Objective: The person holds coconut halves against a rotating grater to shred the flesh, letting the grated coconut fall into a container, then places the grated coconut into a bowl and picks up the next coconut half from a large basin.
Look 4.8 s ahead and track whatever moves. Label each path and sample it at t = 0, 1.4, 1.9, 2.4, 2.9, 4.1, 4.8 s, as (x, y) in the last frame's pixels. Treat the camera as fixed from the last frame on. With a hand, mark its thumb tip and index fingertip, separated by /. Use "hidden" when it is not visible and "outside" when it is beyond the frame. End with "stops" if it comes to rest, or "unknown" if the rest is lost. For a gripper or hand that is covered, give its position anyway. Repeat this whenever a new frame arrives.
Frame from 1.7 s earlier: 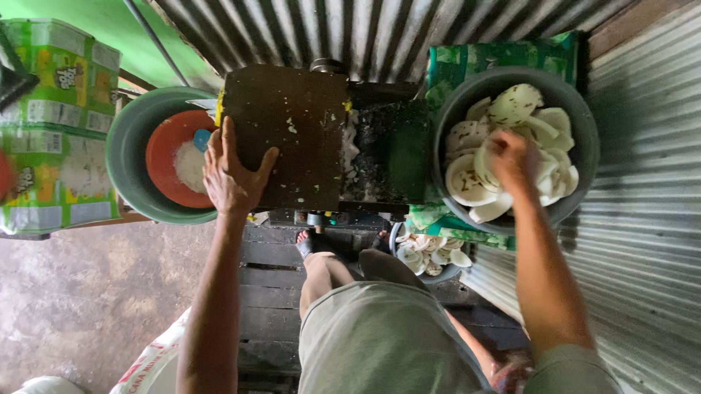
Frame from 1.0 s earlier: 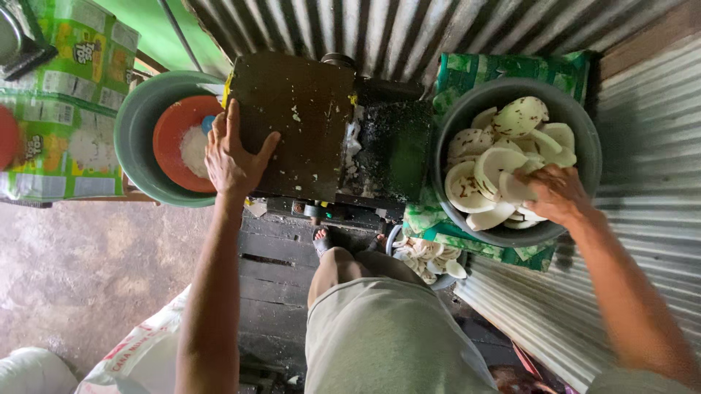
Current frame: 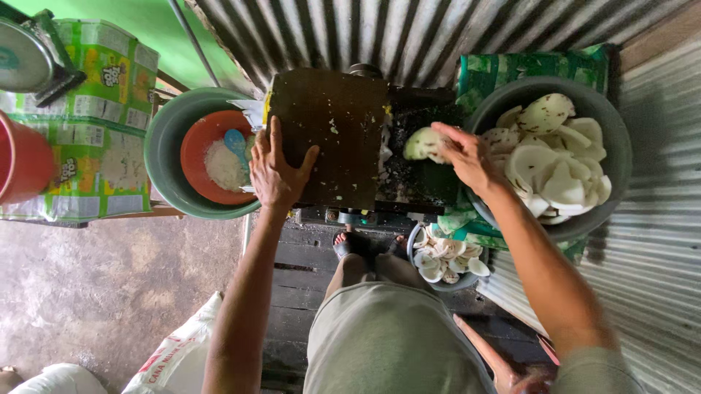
peeled white coconut piece: (425, 144) (401, 134) (410, 133) (406, 162) (398, 162) (398, 159) (397, 140)
right hand: (440, 144)/(434, 124) (401, 142)/(401, 125) (420, 141)/(423, 120) (411, 175)/(409, 149) (405, 174)/(402, 150) (397, 165)/(400, 148) (397, 148)/(399, 134)

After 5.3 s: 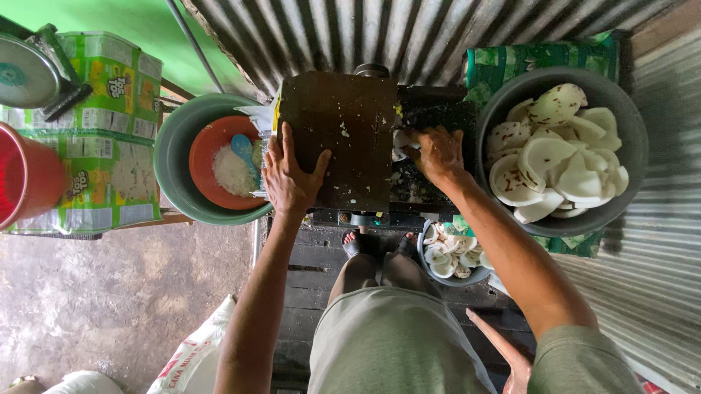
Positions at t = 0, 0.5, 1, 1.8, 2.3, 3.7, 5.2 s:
right hand: (409, 151)/(408, 136) (414, 151)/(420, 127) (424, 152)/(420, 141) (424, 147)/(417, 142) (426, 151)/(426, 152) (424, 151)/(416, 144) (410, 148)/(405, 141)

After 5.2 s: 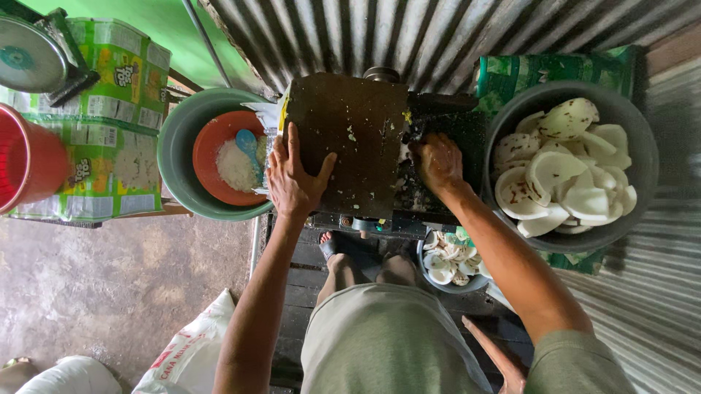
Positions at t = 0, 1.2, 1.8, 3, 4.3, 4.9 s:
curved white coconut half: (553, 175) (553, 175) (553, 175) (554, 164) (420, 154) (418, 159)
right hand: (415, 153)/(410, 146) (415, 154)/(409, 149) (410, 145)/(407, 146) (555, 153)/(578, 133) (426, 174)/(426, 130) (425, 177)/(422, 138)

